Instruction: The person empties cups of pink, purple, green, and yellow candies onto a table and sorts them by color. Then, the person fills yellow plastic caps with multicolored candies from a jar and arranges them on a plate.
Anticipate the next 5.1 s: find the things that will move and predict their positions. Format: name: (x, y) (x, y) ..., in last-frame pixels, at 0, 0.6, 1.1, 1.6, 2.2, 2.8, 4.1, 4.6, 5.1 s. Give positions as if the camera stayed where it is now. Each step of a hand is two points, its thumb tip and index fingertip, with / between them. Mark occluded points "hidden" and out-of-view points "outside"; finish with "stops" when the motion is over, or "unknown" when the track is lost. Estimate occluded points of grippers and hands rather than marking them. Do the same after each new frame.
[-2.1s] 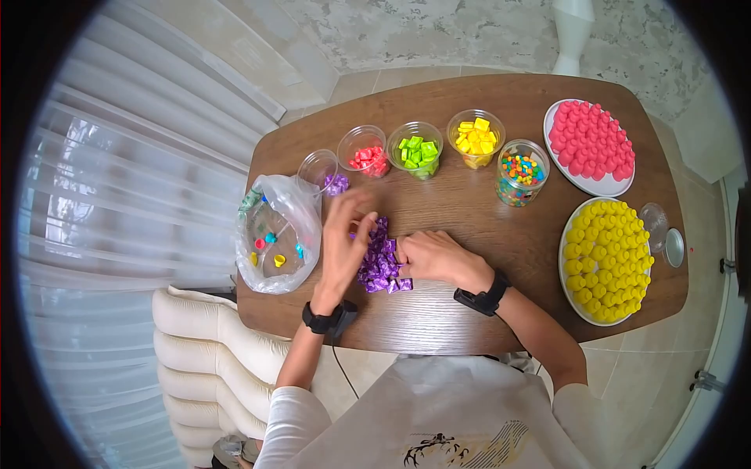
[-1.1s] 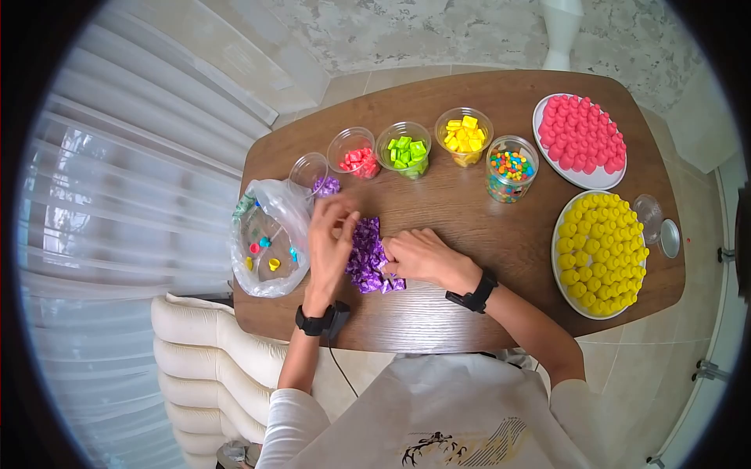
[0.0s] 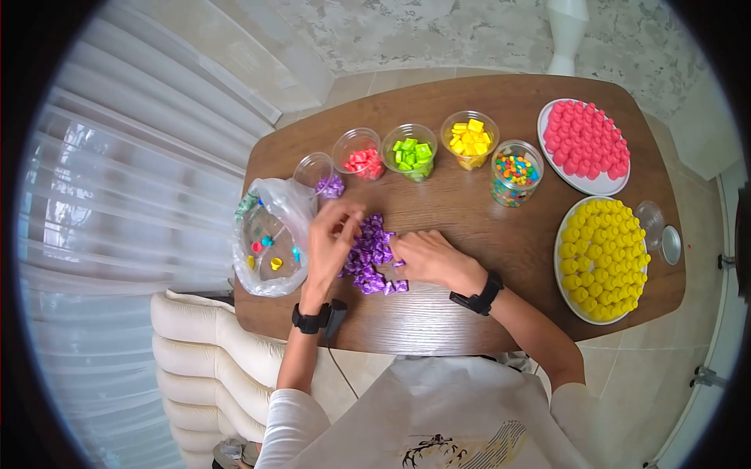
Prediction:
purple wrapped candy: (366, 232) (324, 188) hidden hidden hidden hidden hidden hidden hidden
purple wrapped candy: hidden hidden hidden hidden (385, 228) (326, 191) hidden hidden hidden
purple wrapped candy: (401, 285) (401, 285) (401, 285) (401, 285) (401, 285) (401, 285) (405, 263) hidden hidden
left hand: (360, 221)/(360, 212) (334, 193)/(329, 184) (367, 221)/(361, 205) (371, 230)/(374, 225) (384, 234)/(382, 222) (338, 190)/(327, 183) (370, 227)/(367, 221) (340, 192)/(335, 188) (352, 207)/(348, 198)
right hand: (396, 266)/(398, 249) (388, 242)/(396, 234) (391, 261)/(391, 237) (397, 242)/(390, 225) (392, 225)/(394, 223) (386, 252)/(389, 234) (406, 265)/(412, 251) (385, 250)/(388, 239) (392, 286)/(386, 273)

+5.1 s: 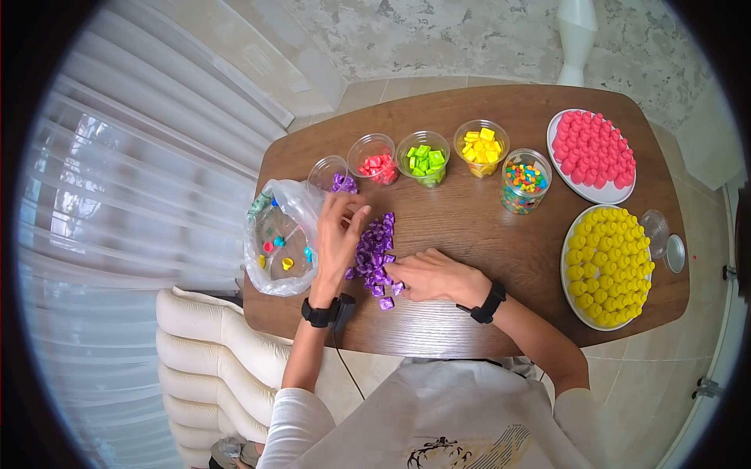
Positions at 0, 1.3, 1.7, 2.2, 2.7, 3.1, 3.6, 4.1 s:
purple wrapped candy: (398, 287) (336, 179) hidden hidden hidden hidden hidden hidden
purple wrapped candy: (386, 303) (386, 303) (396, 301) (409, 274) hidden hidden hidden hidden
purple wrapped candy: hidden hidden hidden hidden hidden hidden (404, 266) (404, 237)
left hand: (366, 209)/(362, 201) (344, 193)/(337, 184) (361, 200)/(354, 183) (366, 212)/(366, 209) (396, 233)/(396, 221) (329, 173)/(327, 169) (350, 197)/(346, 188) (397, 242)/(395, 220)
right hand: (402, 289)/(397, 276) (387, 270)/(385, 258) (403, 302)/(393, 297) (412, 276)/(400, 264) (398, 237)/(399, 230) (397, 248)/(390, 238) (409, 266)/(396, 254) (403, 246)/(398, 227)

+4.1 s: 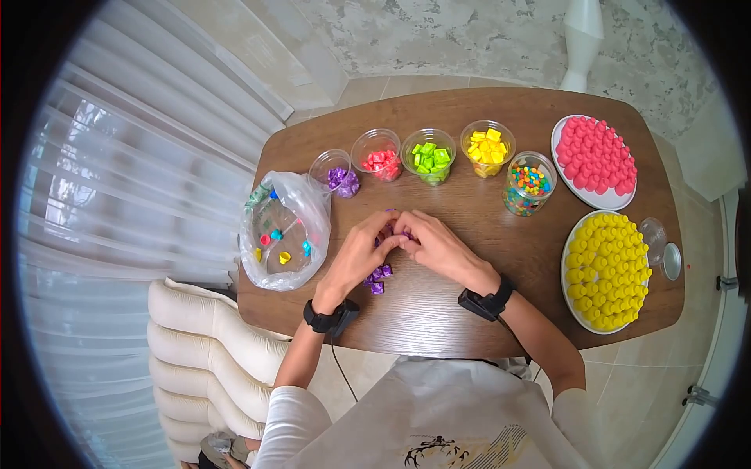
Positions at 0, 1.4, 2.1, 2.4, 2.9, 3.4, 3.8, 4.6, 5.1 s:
purple wrapped candy: hidden (408, 243) (409, 248) (401, 230) hidden hidden hidden hidden hidden
purple wrapped candy: hidden hidden hidden hidden hidden (398, 210) (370, 184) hidden hidden
left hand: (400, 239)/(398, 216) (404, 232)/(400, 216) (379, 211)/(372, 198) (410, 239)/(405, 222) (342, 188)/(332, 172) (370, 208)/(367, 198) (365, 186)/(362, 179) (377, 209)/(375, 202) (327, 168)/(329, 168)
right hand: (405, 243)/(401, 224) (407, 225)/(410, 221) (414, 252)/(412, 238) (412, 232)/(414, 227) (403, 227)/(399, 215) (402, 210)/(397, 200) (388, 195)/(380, 175) (386, 213)/(387, 197) (377, 216)/(377, 204)

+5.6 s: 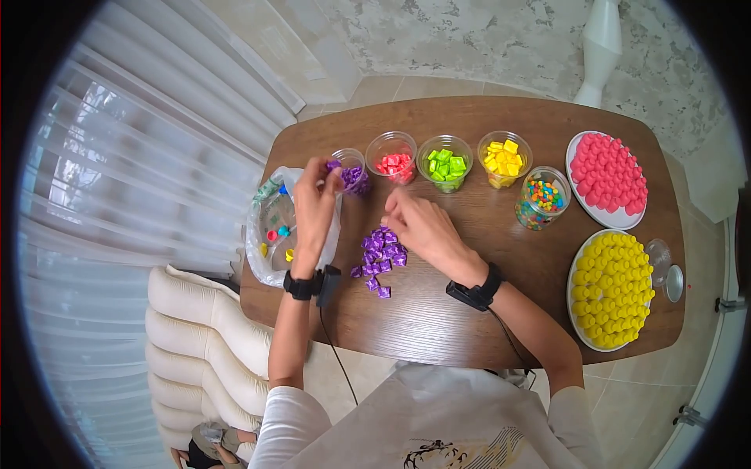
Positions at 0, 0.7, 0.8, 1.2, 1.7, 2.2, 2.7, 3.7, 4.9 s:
left hand: (344, 172)/(337, 161) (387, 210)/(385, 200) (390, 214)/(389, 205) (392, 215)/(391, 206) (391, 220)/(389, 213) (375, 205)/(371, 197) (369, 192)/(364, 180) (362, 184)/(351, 195) (344, 180)/(340, 170)
right hand: (387, 221)/(395, 204) (412, 239)/(412, 229) (416, 232)/(416, 225) (409, 240)/(405, 225) (402, 243)/(404, 227) (394, 212)/(395, 198) (406, 245)/(393, 227) (394, 265)/(391, 237) (399, 248)/(387, 233)

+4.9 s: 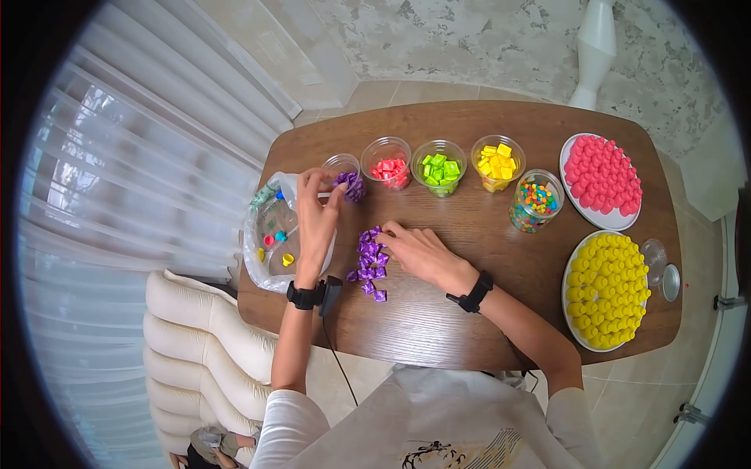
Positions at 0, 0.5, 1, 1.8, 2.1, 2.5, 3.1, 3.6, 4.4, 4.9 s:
purple wrapped candy: hidden (398, 238) (384, 212) hidden hidden hidden hidden hidden hidden hidden
purple wrapped candy: hidden hidden hidden hidden hidden hidden hidden (393, 224) (406, 224) (384, 205)
left hand: (340, 185)/(336, 176) (383, 217)/(380, 207) (386, 216)/(386, 207) (351, 193)/(349, 184) (357, 199)/(358, 194) (366, 205)/(367, 202) (389, 223)/(390, 205) (340, 186)/(337, 168) (387, 223)/(388, 210) (383, 208)/(380, 204)
right hand: (394, 252)/(382, 238) (407, 235)/(399, 218) (391, 208)/(391, 197) (392, 263)/(375, 250) (400, 252)/(385, 234) (404, 242)/(394, 232) (396, 229)/(394, 217) (396, 212)/(400, 202) (416, 226)/(408, 212) (392, 204)/(393, 196)

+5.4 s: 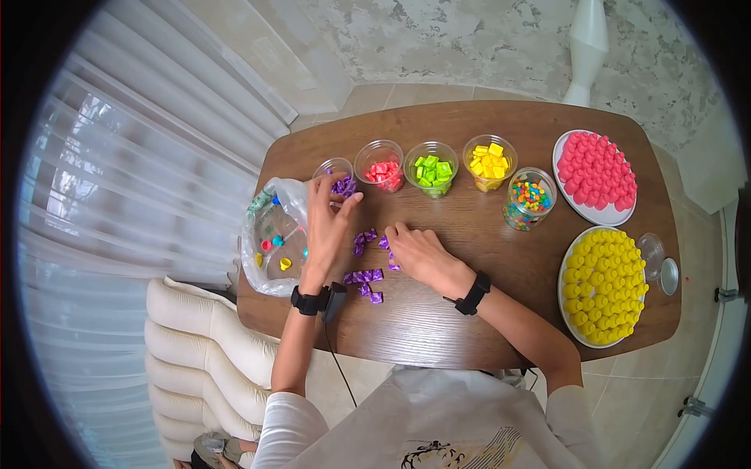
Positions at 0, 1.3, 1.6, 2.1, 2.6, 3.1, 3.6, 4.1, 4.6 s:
purple wrapped candy: (392, 254) hidden hidden (382, 218) hidden hidden hidden hidden hidden
purple wrapped candy: (393, 265) (393, 265) (393, 265) (393, 265) hidden hidden hidden (381, 213) (357, 202)
left hand: (359, 196)/(346, 176) (379, 221)/(378, 212) (379, 223)/(378, 214) (379, 220)/(380, 210) (335, 191)/(321, 170) (357, 205)/(356, 195) (382, 225)/(383, 216) (380, 218)/(382, 210) (354, 205)/(353, 201)
right hand: (394, 259)/(394, 238) (389, 254)/(383, 233) (400, 250)/(396, 235) (387, 224)/(390, 213) (394, 252)/(398, 234) (403, 263)/(398, 241) (403, 245)/(402, 229) (387, 215)/(392, 203) (395, 208)/(397, 199)

